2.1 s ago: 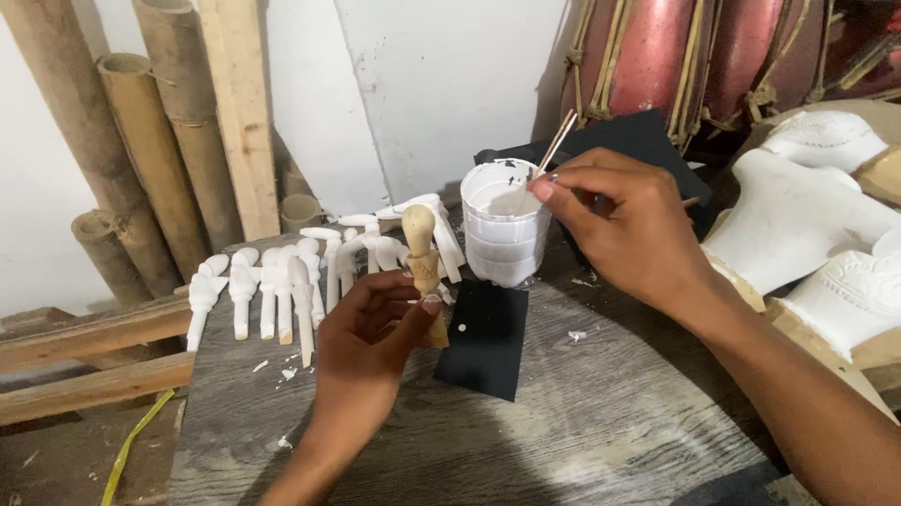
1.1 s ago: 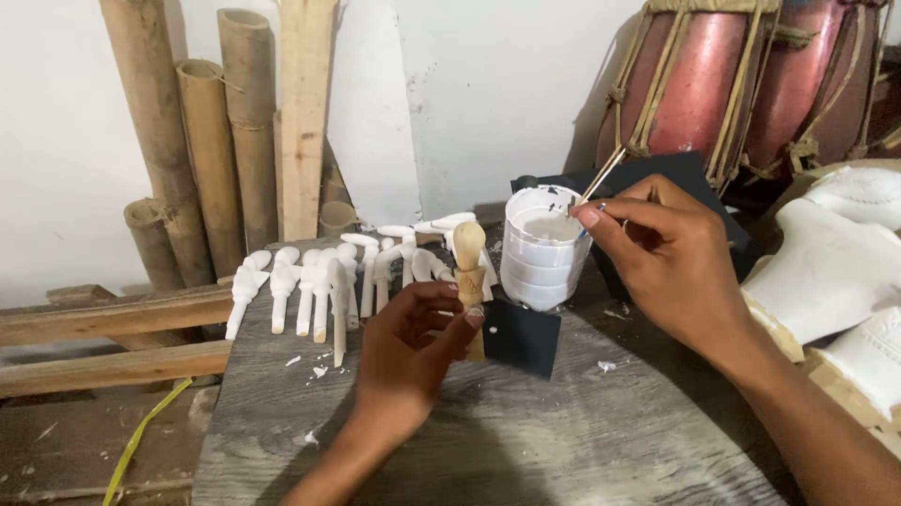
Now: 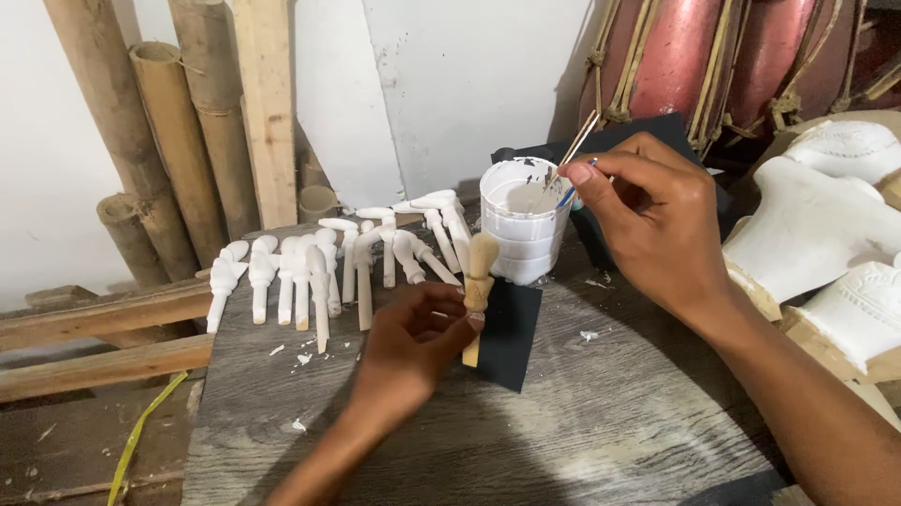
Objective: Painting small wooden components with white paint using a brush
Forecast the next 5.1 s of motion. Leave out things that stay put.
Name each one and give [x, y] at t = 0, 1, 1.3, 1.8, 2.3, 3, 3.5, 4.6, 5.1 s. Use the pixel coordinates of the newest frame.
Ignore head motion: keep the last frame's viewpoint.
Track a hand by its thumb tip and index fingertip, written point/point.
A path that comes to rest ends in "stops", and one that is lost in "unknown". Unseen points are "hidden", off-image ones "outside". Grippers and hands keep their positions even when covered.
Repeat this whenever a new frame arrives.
small carved wooden puppet limb: [477, 292] [461, 276] stops
thin blue-handled paintbrush: [567, 195] [622, 149] [628, 152] [611, 192] [582, 222] [588, 250] [574, 293] [579, 287] [575, 300]
left hand: [479, 321]/[470, 306] [466, 309]/[454, 291] [466, 307]/[454, 292] [470, 311]/[460, 294] [473, 315]/[462, 297] [467, 310]/[456, 291] [465, 309]/[455, 287] stops
right hand: [574, 169]/[571, 167] [682, 120]/[664, 131] [692, 117]/[676, 133] [681, 170]/[660, 178] [627, 219]/[615, 218] [596, 258]/[593, 248] [578, 303]/[569, 289] [594, 299]/[573, 292] [584, 312]/[569, 302]

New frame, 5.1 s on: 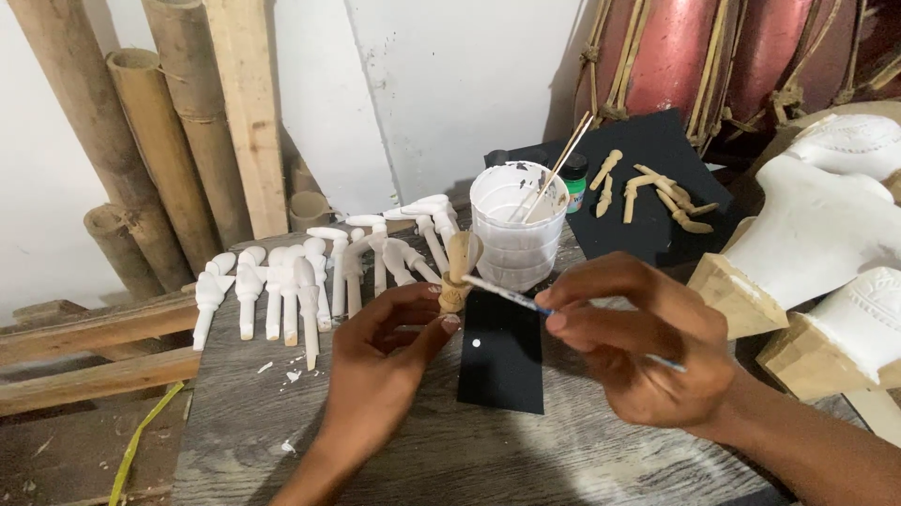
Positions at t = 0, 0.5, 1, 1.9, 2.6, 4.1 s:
thin blue-handled paintbrush: [567, 319] [561, 338] [565, 329] [553, 327] [595, 262] [567, 316]
right hand: [577, 332]/[560, 322] [563, 346]/[554, 338] [565, 339]/[559, 335] [577, 333]/[543, 335] [616, 271]/[603, 261] [568, 321]/[561, 321]

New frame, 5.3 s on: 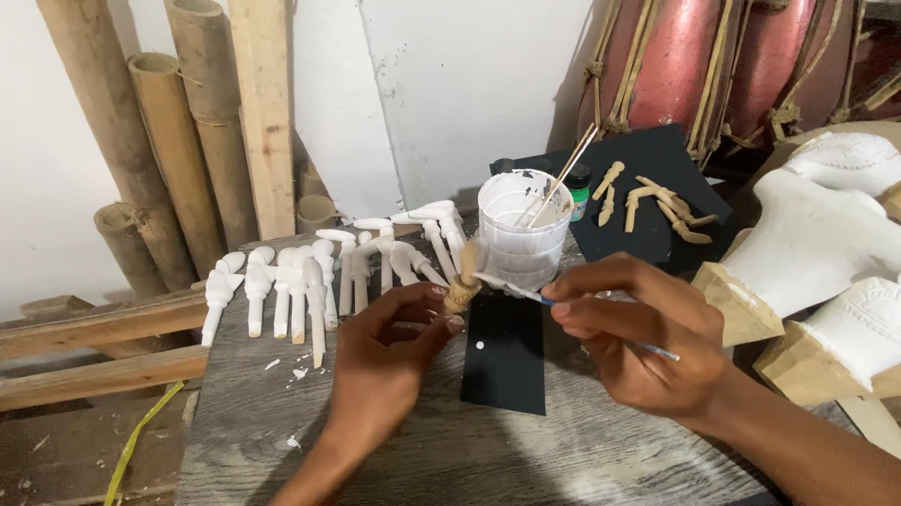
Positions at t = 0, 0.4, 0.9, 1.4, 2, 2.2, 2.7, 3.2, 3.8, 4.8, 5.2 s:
thin blue-handled paintbrush: [570, 311] [568, 316] [567, 331] [551, 357] [552, 353] [571, 306] [575, 302] [578, 303] [561, 342] stops
right hand: [577, 314]/[564, 311] [565, 321]/[561, 320] [579, 332]/[568, 334] [569, 361]/[546, 362] [562, 356]/[546, 358] [589, 319]/[562, 321] [584, 308]/[565, 315] [592, 308]/[568, 316] [576, 336]/[555, 342] [559, 350]/[548, 348] [564, 352]/[552, 347]

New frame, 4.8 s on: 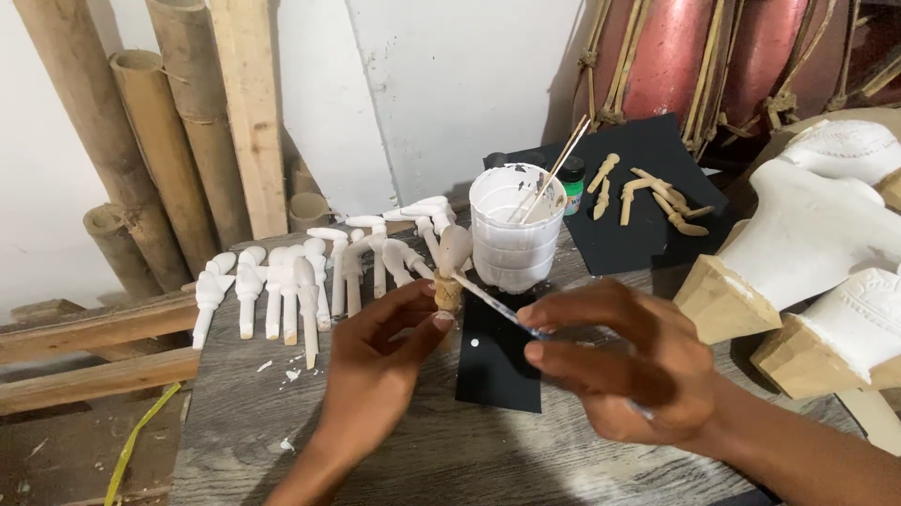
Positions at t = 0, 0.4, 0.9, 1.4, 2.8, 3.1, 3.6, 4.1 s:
thin blue-handled paintbrush: [549, 342] [554, 340] [558, 351] [557, 350] [501, 194] [551, 150] [549, 173] [495, 185]
right hand: [555, 350]/[543, 349] [560, 352]/[547, 348] [562, 357]/[554, 356] [568, 353]/[556, 359] [489, 173]/[504, 195] [564, 120]/[559, 138] [554, 152]/[548, 146] [506, 199]/[504, 214]

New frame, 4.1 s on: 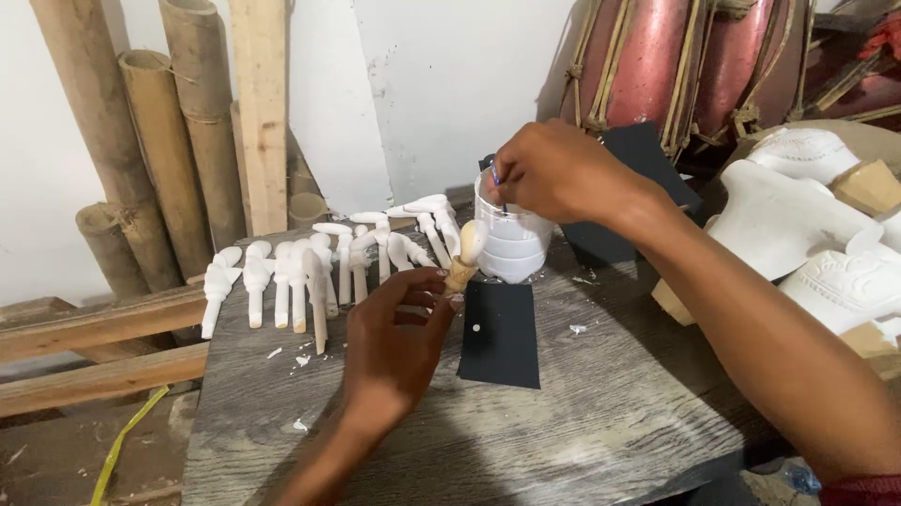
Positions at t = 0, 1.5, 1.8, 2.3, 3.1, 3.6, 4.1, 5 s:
small carved wooden puppet limb: [460, 273] [476, 276] stops
thin blue-handled paintbrush: [497, 180] [622, 166] [625, 196] [575, 256] [553, 286] [559, 280] [564, 268] [558, 281]
left hand: [450, 304]/[445, 275] [461, 300]/[459, 285] stops
right hand: [507, 193]/[505, 207] [633, 157]/[666, 155] [640, 186]/[666, 184] [589, 269]/[610, 281] [575, 309]/[593, 317] [587, 309]/[601, 318] [602, 296]/[620, 318] [589, 310]/[612, 333]

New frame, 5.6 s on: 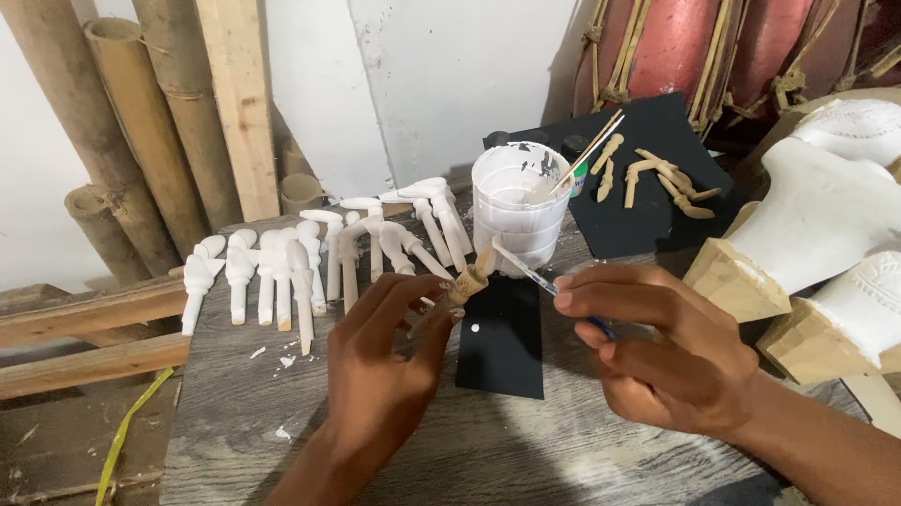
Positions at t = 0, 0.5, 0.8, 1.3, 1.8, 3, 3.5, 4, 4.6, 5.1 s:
thin blue-handled paintbrush: [560, 295] [546, 310] [543, 316] [552, 296] [534, 315] [532, 320] [546, 302] [546, 306] [551, 291] [561, 281]
right hand: [596, 336]/[617, 356] [577, 349]/[595, 368] [569, 358]/[589, 378] [584, 336]/[598, 355] [565, 351]/[586, 374] [566, 354]/[587, 376] [584, 339]/[603, 359] [583, 338]/[603, 360] [605, 316]/[620, 323] [602, 305]/[625, 311]

